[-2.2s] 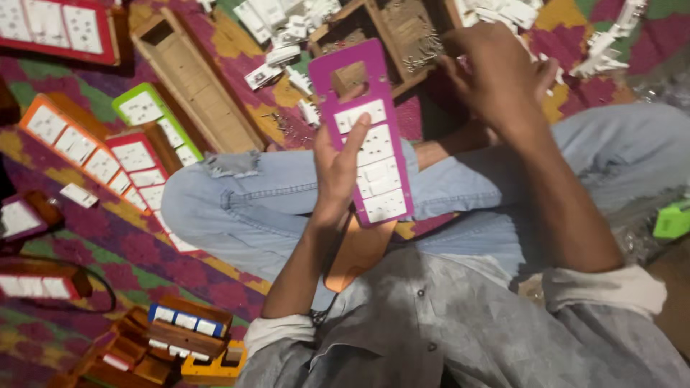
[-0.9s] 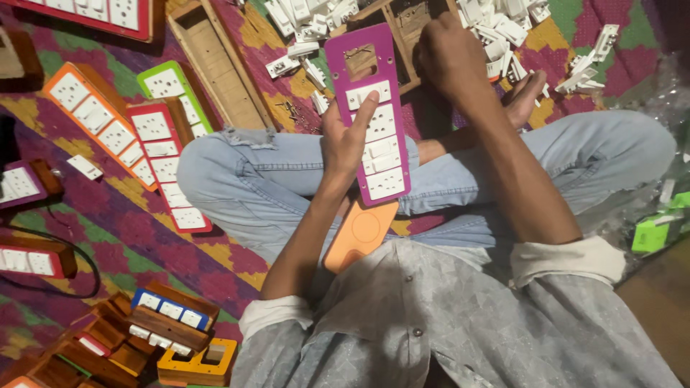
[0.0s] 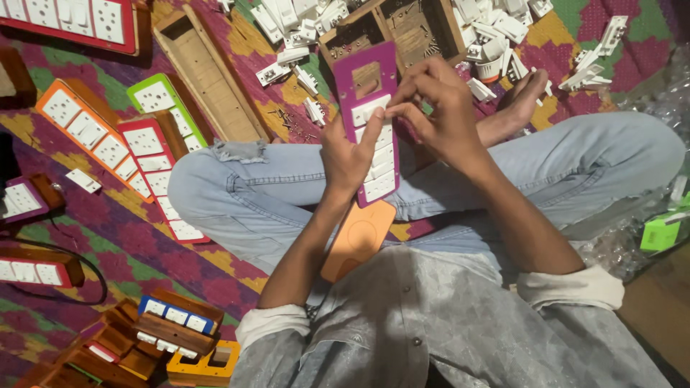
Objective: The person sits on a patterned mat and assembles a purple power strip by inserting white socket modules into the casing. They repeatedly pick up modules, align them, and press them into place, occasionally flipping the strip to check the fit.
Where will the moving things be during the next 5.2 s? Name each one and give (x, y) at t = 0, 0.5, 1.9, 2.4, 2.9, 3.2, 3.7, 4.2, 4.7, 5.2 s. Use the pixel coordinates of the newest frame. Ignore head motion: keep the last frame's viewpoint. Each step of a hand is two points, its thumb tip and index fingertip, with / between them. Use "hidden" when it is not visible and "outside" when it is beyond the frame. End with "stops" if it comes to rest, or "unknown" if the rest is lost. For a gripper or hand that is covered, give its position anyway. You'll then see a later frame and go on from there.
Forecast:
purple power strip faceplate with white sockets: (369, 125) (376, 131) (475, 146) (428, 74) (237, 28) (79, 69) (145, 36) (274, 33) (387, 61) (382, 59)
left hand: (379, 111)/(370, 88) (385, 115)/(375, 88) (429, 168)/(436, 118) (399, 150)/(380, 92) (251, 130)/(287, 66) (137, 156)/(194, 82) (183, 131)/(222, 72) (256, 84)/(307, 52) (355, 84)/(405, 79) (349, 83)/(387, 72)
right hand: (390, 108)/(397, 99) (396, 108)/(402, 93) (498, 122)/(498, 124) outside (442, 44)/(448, 31) (390, 74)/(390, 61) (355, 48)/(350, 35) (371, 4)/outside (423, 96)/(422, 76) (406, 104)/(407, 88)

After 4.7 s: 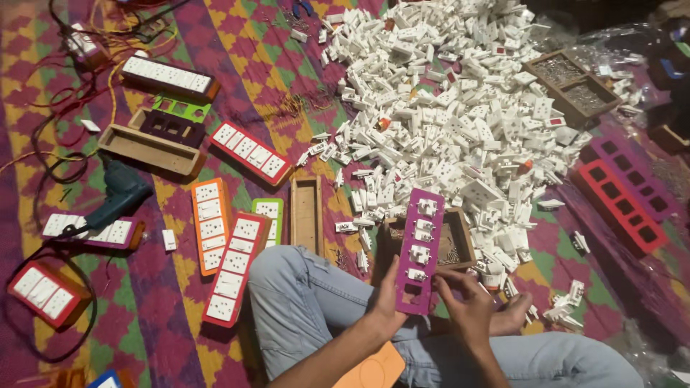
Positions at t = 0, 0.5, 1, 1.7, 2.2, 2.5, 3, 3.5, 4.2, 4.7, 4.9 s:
purple power strip faceplate with white sockets: (419, 251) (414, 251) (412, 252) (412, 254) (405, 247) (406, 248) (408, 244) stops
left hand: (395, 256)/(428, 266) (388, 257)/(414, 261) (388, 259)/(415, 263) (388, 260)/(416, 264) (381, 254)/(409, 256) (382, 253)/(414, 260) (383, 249)/(414, 255) stops
right hand: (439, 281)/(440, 268) (425, 282)/(429, 272) (425, 284)/(426, 274) (425, 284)/(426, 269) (419, 286)/(418, 277) (419, 291)/(415, 284) (422, 285)/(423, 276) (424, 284)/(424, 270) (423, 284)/(425, 271) (422, 282)/(424, 275) (423, 284)/(425, 266)

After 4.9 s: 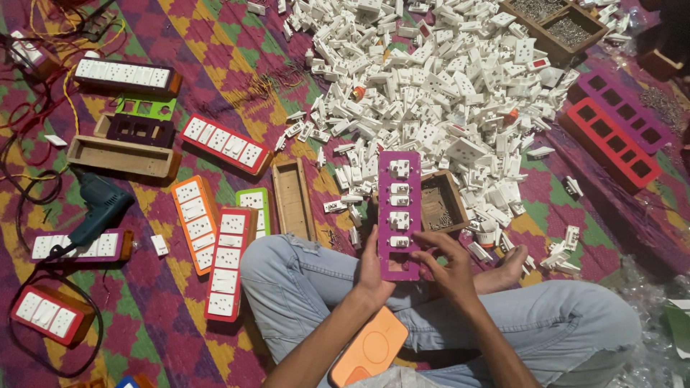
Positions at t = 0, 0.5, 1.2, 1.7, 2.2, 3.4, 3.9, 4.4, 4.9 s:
purple power strip faceplate with white sockets: (399, 216) (402, 216) (392, 204) (410, 215) (363, 245) (348, 248) (356, 237) (345, 229) (344, 228)
left hand: (373, 227)/(402, 224) (373, 228)/(401, 226) (395, 251)/(392, 232) (404, 246)/(393, 226) (381, 248)/(385, 240) (383, 252)/(385, 250) (363, 245)/(366, 250) (363, 231)/(359, 224) (365, 229)/(357, 222)
right hand: (417, 256)/(416, 238) (416, 254)/(420, 245) (406, 280)/(410, 243) (461, 238)/(437, 235) (555, 253)/(564, 216) (407, 249)/(402, 242) (408, 245)/(407, 237) (400, 257)/(398, 254) (397, 260)/(399, 255)

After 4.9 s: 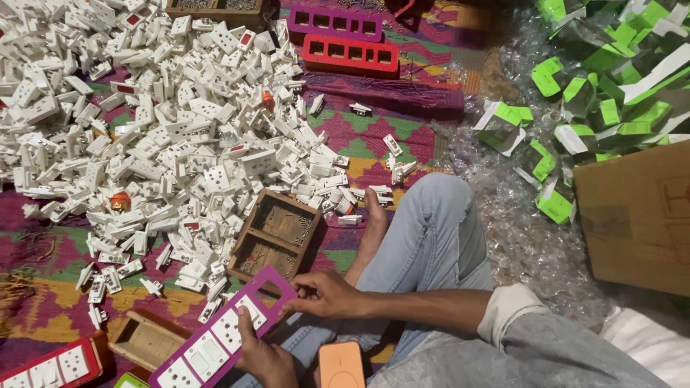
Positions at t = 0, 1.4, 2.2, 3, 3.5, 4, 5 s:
purple power strip faceplate with white sockets: (222, 335) (235, 323) (241, 315) (243, 312) (244, 320) (238, 333) (236, 338)
left hand: (244, 311)/(234, 308) (256, 296)/(259, 296) (260, 294)/(256, 292) (263, 293)/(259, 287) (260, 298)/(254, 297) (255, 304)/(242, 301) (258, 305)/(240, 304)
right hand: (290, 308)/(291, 299) (297, 289)/(294, 287) (298, 281)/(294, 277) (298, 278)/(294, 273) (297, 290)/(297, 282) (295, 297)/(292, 289) (295, 299)/(290, 286)

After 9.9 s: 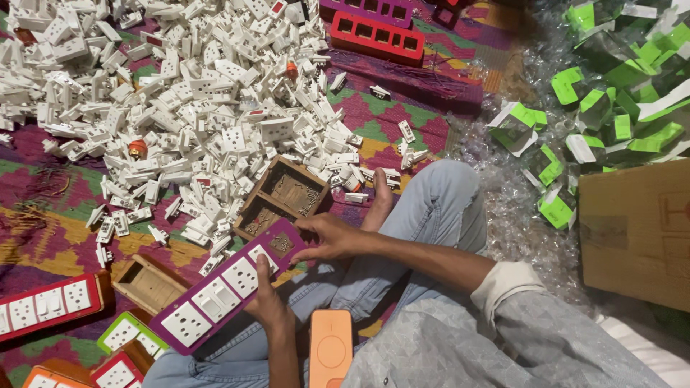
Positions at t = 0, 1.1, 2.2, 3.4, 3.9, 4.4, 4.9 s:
purple power strip faceplate with white sockets: (227, 286) (226, 287) (225, 287) (257, 264) (254, 286) (259, 289) (256, 284)
left hand: (262, 260)/(242, 255) (263, 262)/(249, 255) (262, 264)/(251, 255) (328, 262)/(325, 259) (303, 274)/(263, 233) (303, 281)/(271, 242) (297, 271)/(260, 233)
right hand: (296, 263)/(292, 239) (296, 265)/(291, 239) (295, 268)/(288, 241) (329, 205)/(309, 202) (301, 253)/(293, 247) unknown

